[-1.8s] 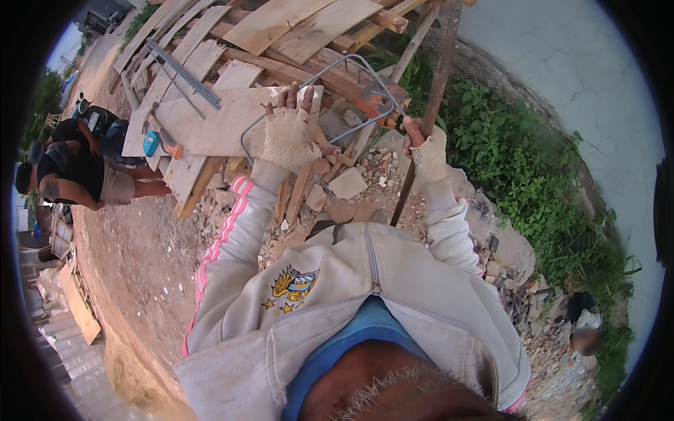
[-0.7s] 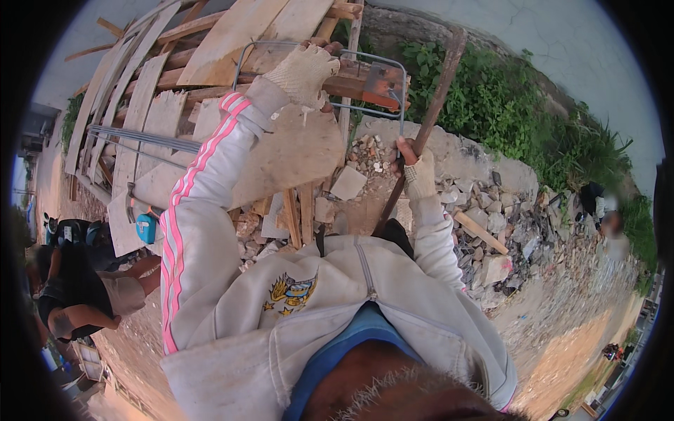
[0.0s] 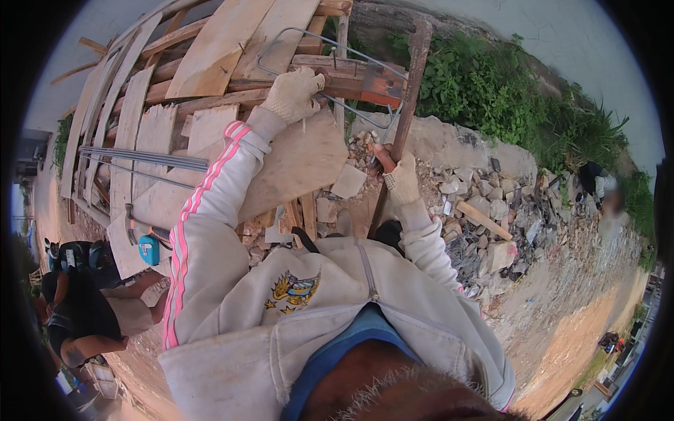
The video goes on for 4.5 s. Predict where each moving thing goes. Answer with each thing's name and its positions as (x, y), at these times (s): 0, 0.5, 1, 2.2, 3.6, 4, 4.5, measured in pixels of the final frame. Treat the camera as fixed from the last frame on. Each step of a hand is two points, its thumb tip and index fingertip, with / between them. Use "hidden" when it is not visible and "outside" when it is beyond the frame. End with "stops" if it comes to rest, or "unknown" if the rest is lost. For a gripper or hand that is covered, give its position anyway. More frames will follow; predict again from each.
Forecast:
bent steel rebar stirrup: (335, 76) (328, 82) (323, 88) (325, 93) (321, 86) stops
long rusty rebar bending bar: (404, 126) (416, 130) (412, 133) (455, 157) (430, 171) (446, 165) (457, 172)
left hand: (319, 100)/(321, 83) (317, 113)/(319, 102) (305, 87)/(293, 74) (300, 73)/(281, 64) (384, 153)/(372, 135) (378, 147)/(372, 137) (372, 143)/(372, 134)
right hand: (378, 145)/(376, 157) (392, 142)/(391, 153) (387, 144)/(387, 156) (462, 173)/(458, 183) (433, 188)/(431, 195) (448, 178)/(448, 187) (456, 171)/(462, 182)

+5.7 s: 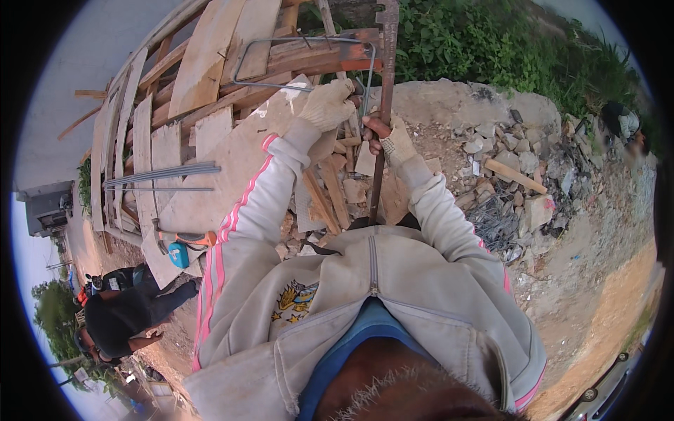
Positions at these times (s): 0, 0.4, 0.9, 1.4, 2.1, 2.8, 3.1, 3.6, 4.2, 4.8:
long rusty rebar bending bar: (385, 111) (384, 112) (384, 110) (434, 113) (468, 116) (474, 155) (479, 165) (471, 199) (472, 180) (448, 120)
left hand: (354, 103)/(354, 92) (354, 105)/(356, 94) (362, 110)/(356, 102) (367, 107)/(361, 104) (370, 104)/(367, 104) (366, 102)/(363, 97) (372, 94)/(366, 89) (364, 84)/(359, 79) (359, 95)/(351, 91) (361, 99)/(352, 93)
right hand: (366, 117)/(368, 124) (363, 118)/(366, 124) (366, 121)/(366, 122) (426, 127)/(436, 122) (453, 114)/(462, 110) (496, 201)/(504, 206) (493, 205)/(503, 210) (471, 212)/(481, 220) (473, 210)/(487, 216) (452, 157)/(464, 160)

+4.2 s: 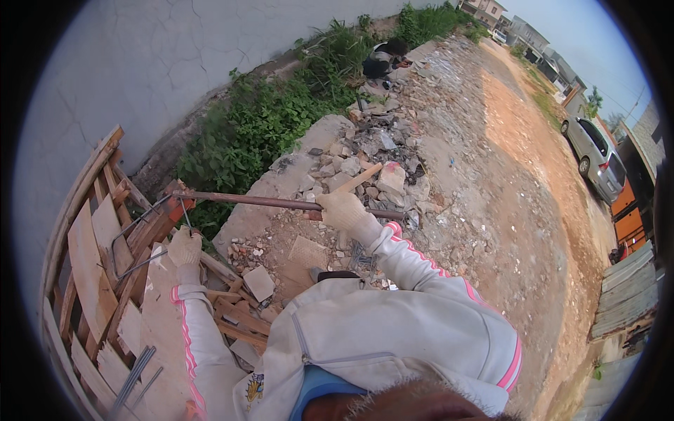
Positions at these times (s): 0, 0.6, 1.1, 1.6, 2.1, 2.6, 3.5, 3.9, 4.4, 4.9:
bent steel rebar stirrup: (150, 237) (149, 238) (157, 239) (152, 240) (148, 233) (139, 238) (183, 257) (178, 257) stops
long rusty rebar bending bar: (290, 204) (250, 194) (203, 213) (193, 210) (199, 201) (205, 172) (166, 188) (169, 189) (172, 192) (172, 186)
left hand: (194, 232)/(188, 235) (195, 231)/(188, 233) (120, 255)/(111, 256) (113, 257)/(109, 255) (107, 246)/(102, 248) (99, 276)/(98, 278) (198, 325)/(190, 329) (195, 325)/(186, 334) (198, 239)/(158, 250) (196, 244)/(167, 246)
right hand: (309, 216)/(325, 209) (273, 210)/(282, 204) (200, 230)/(213, 237) (193, 233)/(204, 237) (195, 225)/(204, 233) (197, 194)/(206, 200) (180, 194)/(185, 193) (181, 195)/(184, 196) (180, 196)/(182, 197) (184, 195)/(189, 195)

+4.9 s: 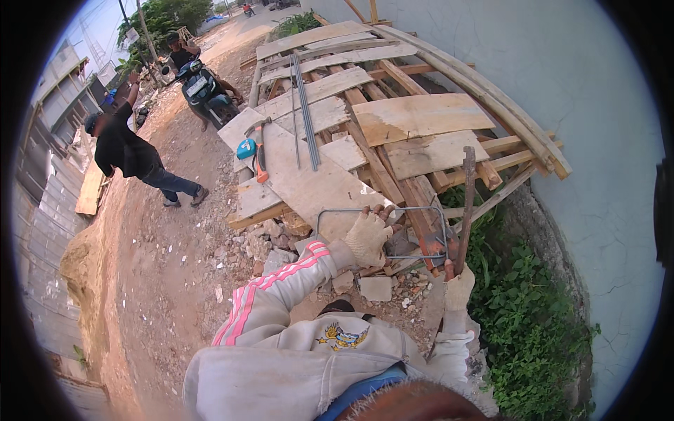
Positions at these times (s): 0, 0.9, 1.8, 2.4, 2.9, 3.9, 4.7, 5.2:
long rusty rebar bending bar: (463, 247) (432, 283) (476, 302) (507, 309) (510, 301) (477, 333) (392, 357) (405, 362)
left hand: (381, 260)/(392, 227) (381, 264)/(388, 233) (375, 260)/(384, 235) (377, 260)/(382, 236) (378, 262)/(382, 234) (380, 262)/(384, 236) (391, 255)/(396, 228) (396, 257)/(403, 228)
right hand: (446, 261)/(447, 265) (436, 304)/(442, 300) (462, 324)/(470, 327) (518, 323)/(520, 319) (520, 310)/(523, 306) (478, 347)/(483, 346) (382, 357)/(383, 370) outside

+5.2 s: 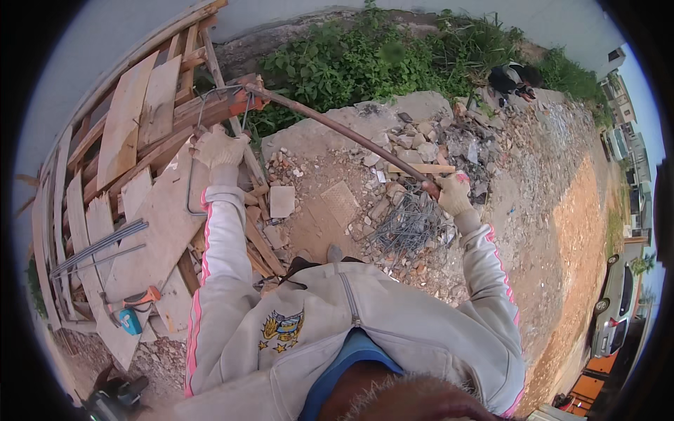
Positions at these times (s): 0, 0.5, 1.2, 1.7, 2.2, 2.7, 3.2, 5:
long rusty rebar bending bar: (353, 135) (359, 125) (343, 148) (319, 185) (274, 212) (259, 214) (252, 209) (390, 191)
left hand: (244, 134)/(219, 127) (249, 133)/(219, 126) (251, 129)/(222, 124) (255, 138)/(225, 124) (254, 151)/(226, 135) (245, 152)/(228, 138) (232, 160)/(226, 144) (243, 83)/(230, 76)
right hand: (424, 184)/(436, 189) (437, 173)/(449, 181) (412, 222)/(424, 230) (372, 271)/(374, 283) (296, 301)/(304, 317) (261, 309)/(276, 322) (244, 310)/(262, 327) (388, 231)/(393, 239)

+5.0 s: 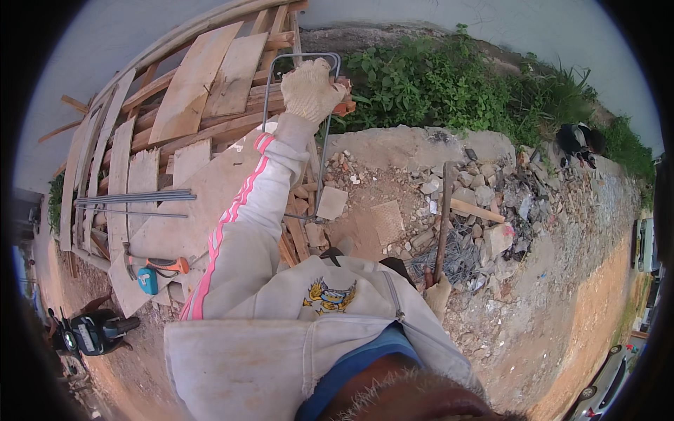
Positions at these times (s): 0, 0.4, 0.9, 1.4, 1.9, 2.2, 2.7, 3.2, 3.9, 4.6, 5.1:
bent steel rebar stirrup: (300, 132) (268, 114) (272, 79) (287, 132) (314, 146) (299, 147) (295, 148) (300, 149) (297, 148) (300, 149) (304, 152)
long rusty rebar bending bar: (443, 234) (415, 161) (432, 136) (437, 119) (370, 89) (372, 88) (402, 96) (386, 131) (386, 131) (381, 122) (386, 125)
left hand: (338, 85)/(325, 72) (238, 26)/(244, 30) (176, 138)/(187, 120) (236, 204)/(237, 189) (304, 216)/(309, 211) (299, 214)/(305, 209) (283, 216)/(289, 215) (290, 214)/(298, 214) (292, 211)/(300, 212) (301, 212)/(310, 209) (296, 207)/(306, 209)
right hand: (428, 272)/(430, 280) (420, 200)/(429, 208) (435, 168)/(441, 173) (436, 152)/(443, 160) (358, 93)/(361, 101) (359, 88)/(364, 99) (424, 120)/(421, 121) (399, 136)/(401, 148) (398, 134)/(399, 148) (399, 125)/(402, 139) (407, 136)/(409, 145)

